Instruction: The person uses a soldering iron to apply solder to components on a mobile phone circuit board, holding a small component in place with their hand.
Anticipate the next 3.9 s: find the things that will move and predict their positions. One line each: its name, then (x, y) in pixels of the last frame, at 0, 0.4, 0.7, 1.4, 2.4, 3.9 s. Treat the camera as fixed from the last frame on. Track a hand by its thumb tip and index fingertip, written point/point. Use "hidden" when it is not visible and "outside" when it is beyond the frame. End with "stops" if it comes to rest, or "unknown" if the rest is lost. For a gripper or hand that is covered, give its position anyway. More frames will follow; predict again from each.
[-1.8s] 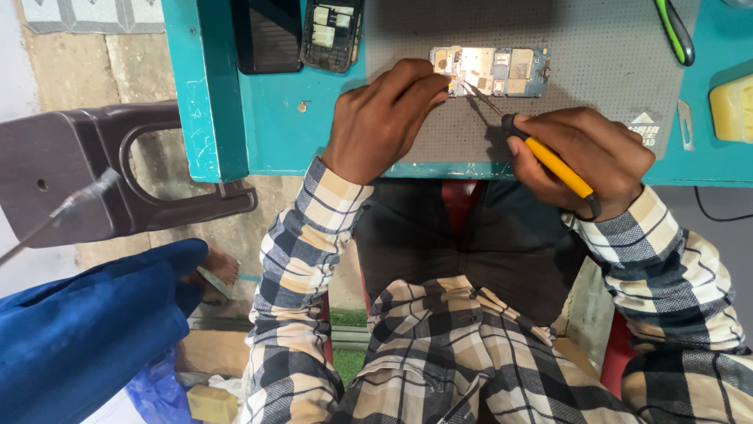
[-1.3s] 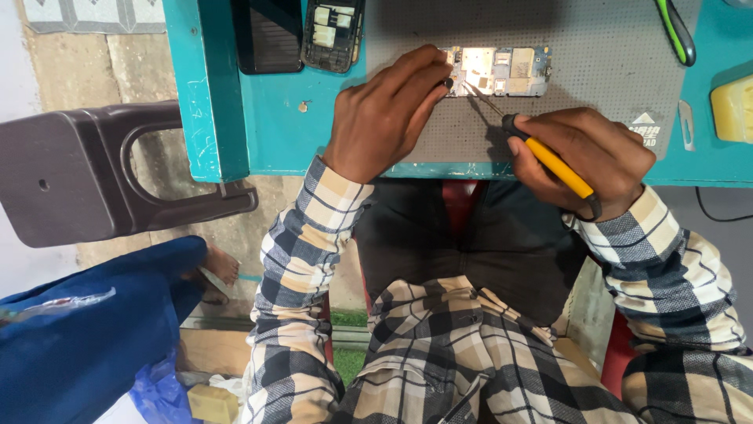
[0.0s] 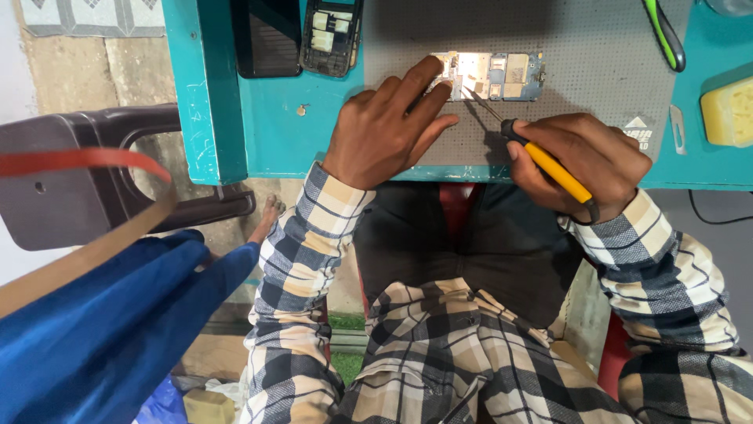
left hand: (453, 120)/(442, 85) (456, 125)/(439, 83) (458, 129)/(442, 91) (449, 117)/(441, 95) (461, 140)/(445, 92) (461, 146)/(444, 92)
right hand: (513, 141)/(522, 121) (514, 142)/(524, 123) (515, 145)/(523, 124) (514, 142)/(524, 123) (507, 154)/(511, 132) (506, 155)/(509, 131)

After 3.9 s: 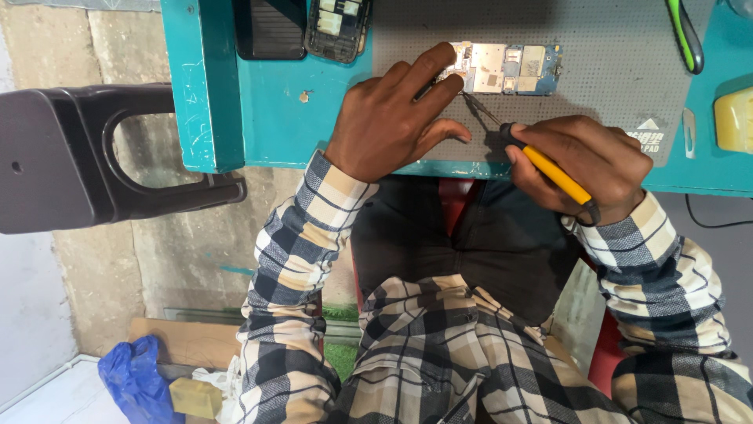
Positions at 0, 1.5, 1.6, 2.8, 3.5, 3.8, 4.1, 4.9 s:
left hand: (470, 138)/(456, 81) (453, 100)/(453, 82) stops

